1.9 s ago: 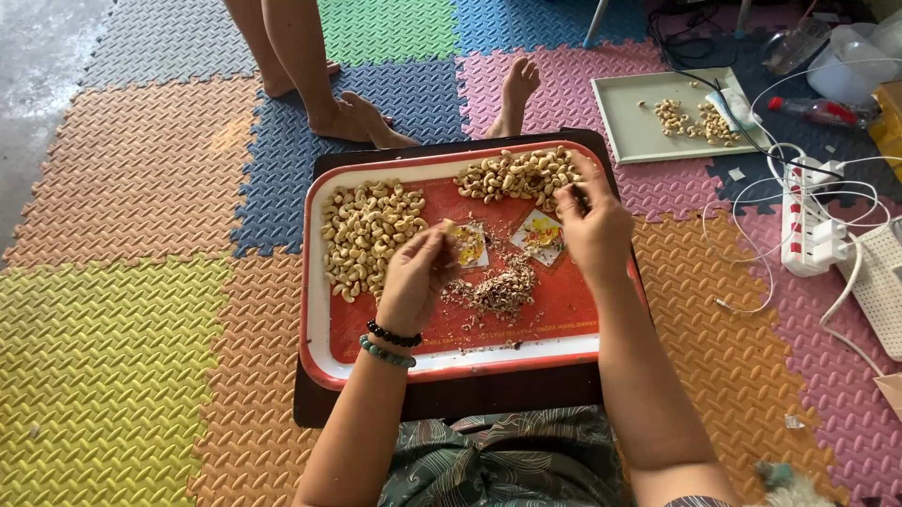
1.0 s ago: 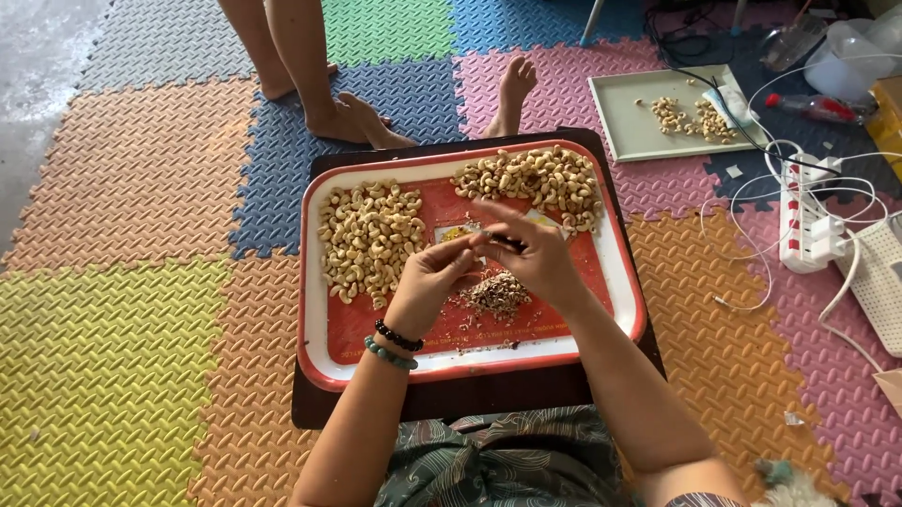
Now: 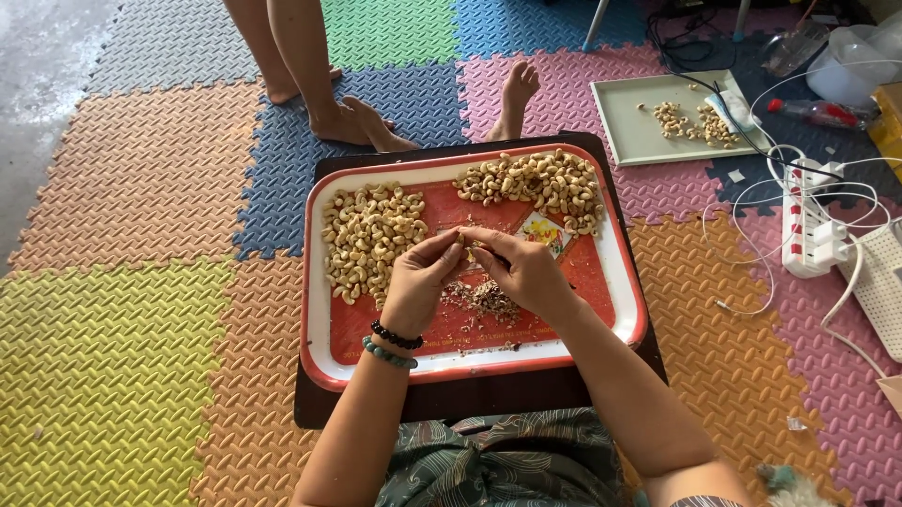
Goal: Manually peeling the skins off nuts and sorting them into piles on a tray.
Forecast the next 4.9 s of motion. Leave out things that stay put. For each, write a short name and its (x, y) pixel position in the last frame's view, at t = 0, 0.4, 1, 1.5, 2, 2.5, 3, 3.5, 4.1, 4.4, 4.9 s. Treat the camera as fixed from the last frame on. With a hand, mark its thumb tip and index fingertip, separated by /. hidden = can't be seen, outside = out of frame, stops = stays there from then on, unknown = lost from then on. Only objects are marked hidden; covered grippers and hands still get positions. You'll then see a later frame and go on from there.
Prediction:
small black peeling knife: (505, 261) (508, 256) (520, 265) (508, 261) (519, 264) (524, 259) (618, 244) (554, 227) (526, 244) (512, 256) (511, 257)
cashew nut: hidden hidden hidden hidden hidden hidden hidden (517, 234) (463, 235) stops
left hand: (458, 249)/(455, 232) (462, 249)/(454, 227) (463, 254)/(456, 237) (465, 255)/(456, 236) (465, 257)/(457, 240) (465, 253)/(456, 239) (464, 253)/(469, 244) (481, 265)/(489, 251) (455, 239)/(460, 230) (457, 243)/(462, 230) (463, 249)/(462, 232)
right hand: (475, 249)/(461, 227) (478, 247)/(467, 225) (472, 250)/(463, 231) (475, 256)/(464, 235) (477, 247)/(466, 237) (490, 240)/(476, 226) (566, 228)/(575, 189) (523, 235)/(525, 187) (498, 231)/(489, 206) (480, 244)/(466, 224) (478, 249)/(466, 230)

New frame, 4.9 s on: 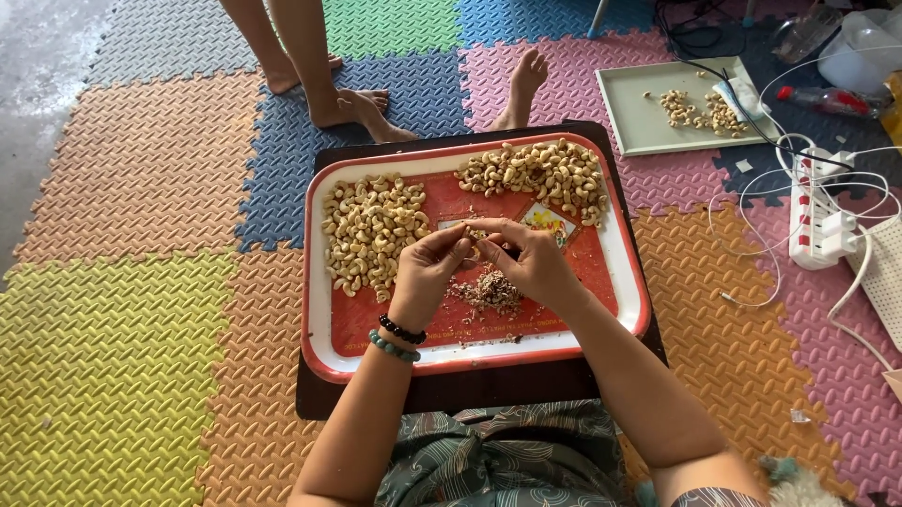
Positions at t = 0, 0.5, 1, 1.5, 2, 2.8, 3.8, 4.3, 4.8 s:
small black peeling knife: (513, 251) (537, 249) (529, 256) (513, 254) (516, 259) (511, 254) (515, 256) (523, 255) (514, 255)

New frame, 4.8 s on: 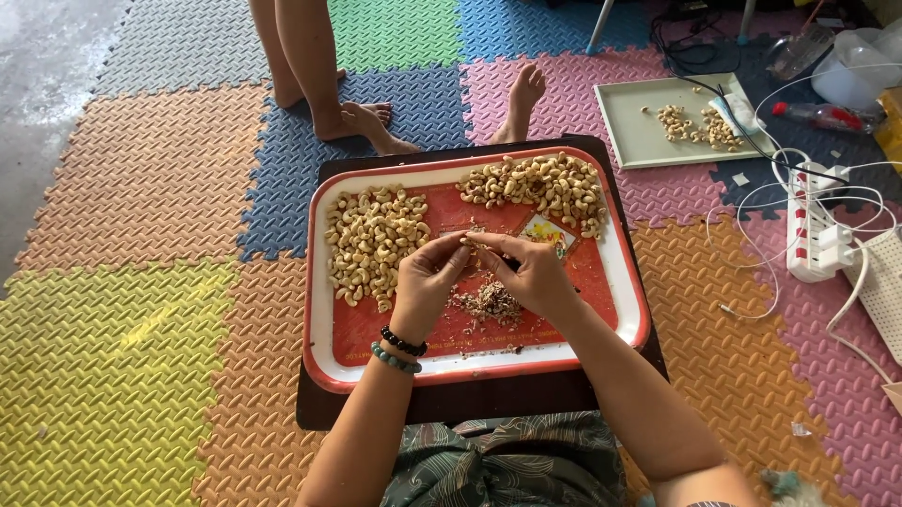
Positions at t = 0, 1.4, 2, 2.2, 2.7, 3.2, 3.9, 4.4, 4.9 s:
left hand: (464, 249)/(464, 232) (466, 246)/(461, 236) (462, 246)/(458, 230) (460, 244)/(457, 229) (462, 248)/(458, 230) (470, 250)/(452, 213) (471, 251)/(452, 215) (469, 254)/(451, 216) (468, 252)/(459, 233)

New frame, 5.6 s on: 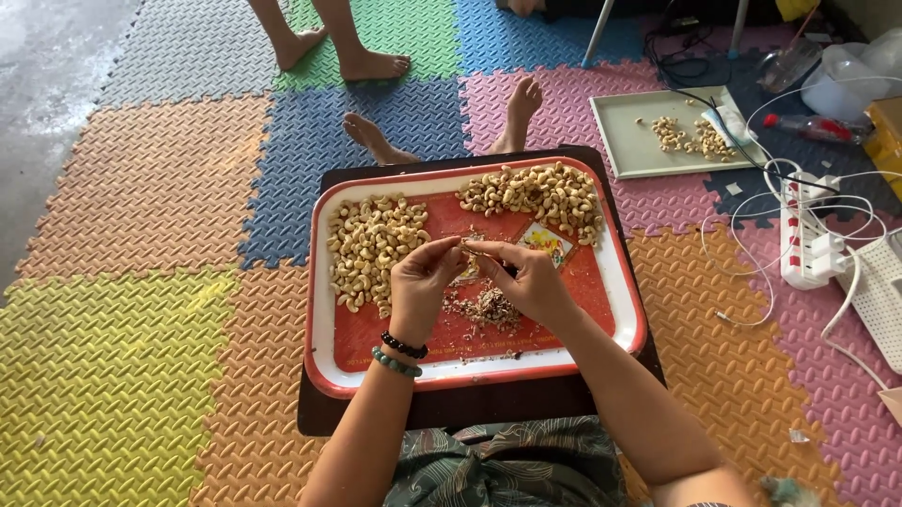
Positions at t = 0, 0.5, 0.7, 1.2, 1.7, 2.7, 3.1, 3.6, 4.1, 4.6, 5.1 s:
small black peeling knife: (509, 268) (509, 272) (509, 273) (513, 276) (519, 276) (612, 239) (616, 255) (553, 245) (525, 256) stops
cashew nut: hidden hidden hidden hidden hidden hidden hidden (521, 242) (486, 256) (485, 259) (466, 244)
left hand: (455, 251)/(454, 239) (454, 250)/(454, 244) (454, 249)/(454, 245) (453, 250)/(456, 250) (474, 265)/(463, 247) (492, 285)/(498, 267) (431, 259)/(443, 225) (466, 266)/(475, 257) (480, 267)/(483, 252) (479, 262)/(485, 249) (461, 248)/(463, 235)
right hand: (475, 257)/(465, 244) (474, 260)/(464, 248) (474, 262)/(464, 250) (474, 266)/(466, 254) (477, 262)/(466, 253) (581, 214)/(593, 173) (570, 239)/(571, 200) (529, 248)/(529, 199) (489, 265)/(498, 210) (489, 266)/(502, 205) (503, 244)/(496, 216)

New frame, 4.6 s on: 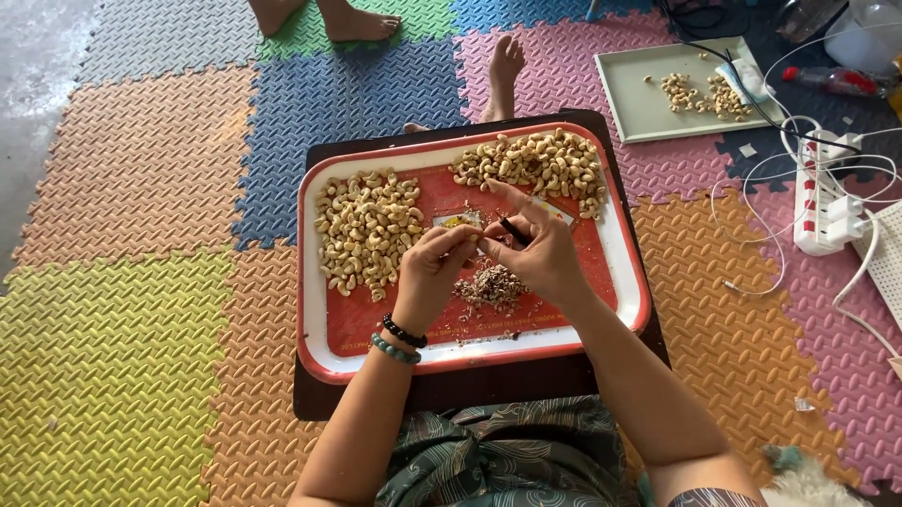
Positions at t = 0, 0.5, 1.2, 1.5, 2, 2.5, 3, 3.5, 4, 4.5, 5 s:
small black peeling knife: (520, 235) (521, 237) (504, 254) (501, 256) (507, 250) (506, 250) (507, 255) (522, 255) (511, 248) stops
cashew nut: (476, 238) (456, 223) (457, 224) (455, 227) (463, 226) (458, 225) (456, 229) (454, 230) (455, 226) (462, 224) (463, 225)
left hand: (471, 242)/(476, 228) (451, 228)/(453, 214) (452, 231)/(453, 215) (451, 234)/(450, 220) (452, 232)/(457, 217) (448, 235)/(455, 216) (451, 237)/(457, 225) (451, 237)/(458, 231) (450, 229)/(451, 220) (456, 234)/(453, 219) (461, 239)/(453, 230)
right hand: (480, 246)/(492, 181) (495, 223)/(487, 192) (470, 238)/(462, 213) (469, 240)/(459, 217) (477, 239)/(465, 225) (472, 240)/(464, 214) (473, 245)/(458, 222) (475, 243)/(460, 227) (479, 235)/(468, 211) (477, 232)/(468, 215) (472, 238)/(465, 215)

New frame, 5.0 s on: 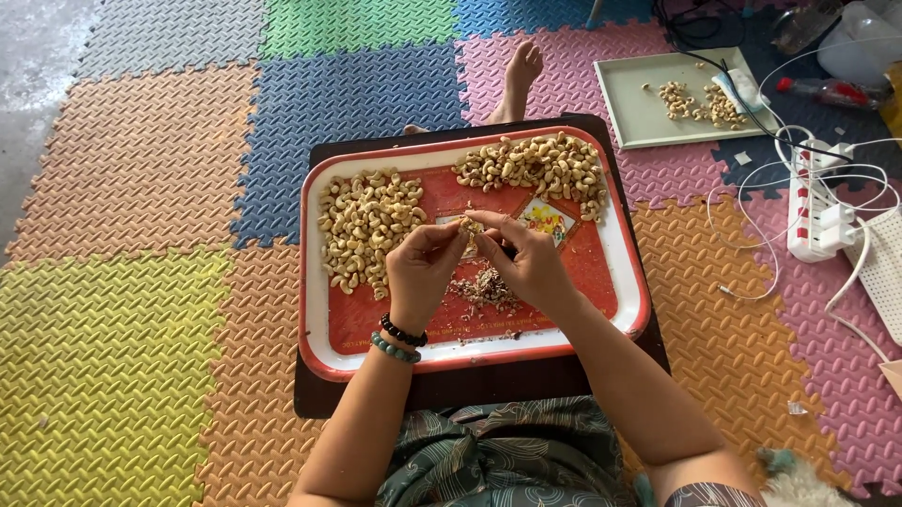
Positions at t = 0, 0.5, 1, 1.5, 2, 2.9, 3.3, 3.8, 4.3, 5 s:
small black peeling knife: (510, 249) (511, 249) (510, 250) (523, 237) (612, 183) (508, 247) (507, 248) (528, 239) (636, 229) (636, 239)
cashew nut: (467, 224) (465, 223) (461, 223) (464, 223) (419, 215) hidden hidden hidden hidden hidden
left hand: (464, 238)/(457, 229) (467, 239)/(458, 231) (462, 233)/(457, 229) (451, 226)/(454, 219) (404, 218)/(419, 227) (443, 232)/(456, 226) (443, 235)/(456, 228) (437, 230)/(449, 226) (462, 250)/(457, 235) (468, 249)/(471, 235)
right hand: (475, 237)/(470, 214) (477, 236)/(468, 216) (474, 237)/(467, 215) (492, 224)/(482, 205) (598, 170)/(609, 137) (478, 239)/(465, 220) (475, 240)/(464, 222) (500, 231)/(485, 217) (597, 202)/(601, 173) (588, 220)/(585, 173)

